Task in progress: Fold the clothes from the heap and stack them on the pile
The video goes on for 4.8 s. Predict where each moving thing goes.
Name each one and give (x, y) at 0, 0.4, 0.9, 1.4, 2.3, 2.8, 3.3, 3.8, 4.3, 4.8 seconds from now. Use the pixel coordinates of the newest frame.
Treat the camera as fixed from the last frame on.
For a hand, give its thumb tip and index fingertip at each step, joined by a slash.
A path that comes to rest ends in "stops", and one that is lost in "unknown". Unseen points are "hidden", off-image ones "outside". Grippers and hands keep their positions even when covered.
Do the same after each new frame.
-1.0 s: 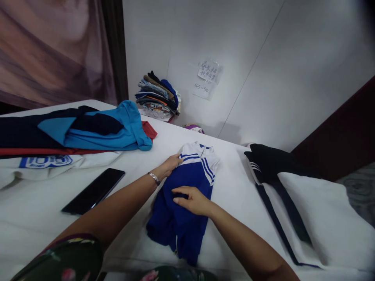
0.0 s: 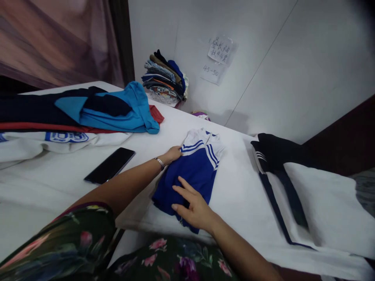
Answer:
left hand: (184, 154)/(187, 151) (186, 155)/(185, 146) (188, 169)/(189, 159) (189, 172)/(194, 165) (189, 172)/(194, 166) (189, 171)/(194, 166) (189, 171)/(194, 166) (190, 171)/(194, 165) (183, 160)/(185, 157) (175, 164)/(178, 161)
right hand: (174, 210)/(171, 189) (172, 215)/(170, 191) (185, 153)/(188, 143) (193, 142)/(199, 140) (189, 137)/(193, 135) (221, 146)/(228, 144) (210, 144)/(215, 143) (207, 166)/(212, 161) (202, 195)/(202, 181) (205, 200)/(203, 184)

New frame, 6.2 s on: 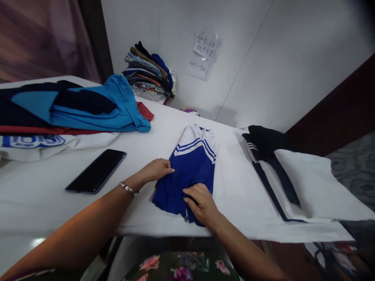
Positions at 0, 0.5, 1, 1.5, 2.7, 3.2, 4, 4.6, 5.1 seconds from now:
royal blue and white jacket: (189, 173) (191, 174) (189, 175) (188, 177) (189, 170) (189, 173) (190, 175) (195, 186) (201, 145)
left hand: (174, 169)/(167, 172) (171, 167)/(166, 169) (184, 183)/(191, 174) (183, 185)/(192, 176) (181, 180)/(190, 174) (184, 182)/(191, 175) (164, 177)/(176, 169) (169, 189)/(179, 184) (194, 129)/(193, 135)
right hand: (186, 200)/(180, 192) (189, 197)/(183, 195) (196, 163)/(196, 153) (190, 152)/(194, 144) (204, 142)/(207, 140) (209, 178)/(207, 168) (207, 196)/(195, 182) (214, 201)/(204, 198) (219, 141)/(216, 143)

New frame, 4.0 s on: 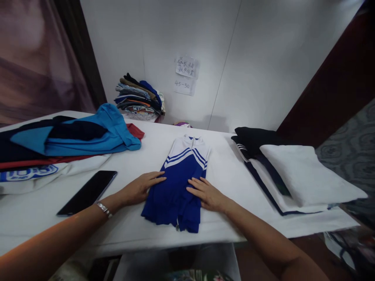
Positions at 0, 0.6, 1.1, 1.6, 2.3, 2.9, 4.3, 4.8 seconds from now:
royal blue and white jacket: (180, 183) (183, 193) (188, 154) (188, 159) (189, 161) (179, 184) stops
left hand: (155, 189)/(166, 180) (157, 199)/(168, 193) (179, 139)/(180, 145) unknown
right hand: (199, 202)/(186, 189) (201, 204)/(191, 203) (205, 146)/(202, 149) (203, 157)/(203, 152) (205, 156)/(206, 157) (211, 187)/(205, 184) unknown

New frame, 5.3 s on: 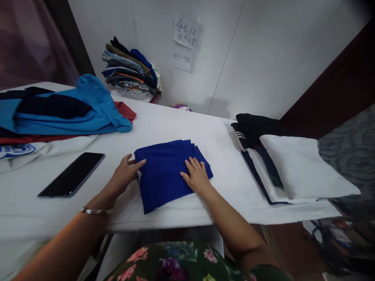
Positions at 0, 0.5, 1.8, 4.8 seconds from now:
royal blue and white jacket: (170, 173) (163, 165) (163, 168) hidden
left hand: (146, 159)/(133, 153) (150, 155)/(139, 142) (149, 154)/(136, 146) (246, 165)/(239, 161)
right hand: (181, 172)/(185, 160) (180, 174)/(185, 161) (189, 149)/(194, 142) unknown

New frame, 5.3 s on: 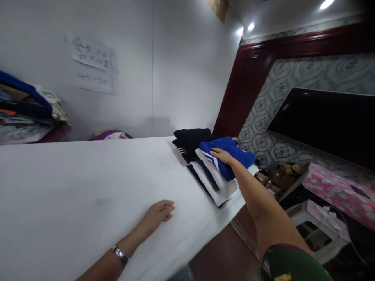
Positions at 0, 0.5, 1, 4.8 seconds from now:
left hand: (176, 207)/(176, 206) (104, 226)/(107, 222) outside outside
right hand: (210, 152)/(211, 149) (189, 173)/(185, 168) (117, 254)/(103, 249) unknown

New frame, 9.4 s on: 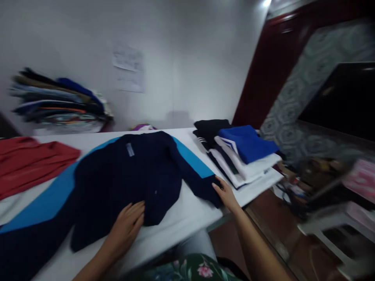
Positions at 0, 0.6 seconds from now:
left hand: (143, 215)/(153, 211) (173, 215)/(180, 199)
right hand: (213, 184)/(213, 177) (201, 170)/(200, 163)

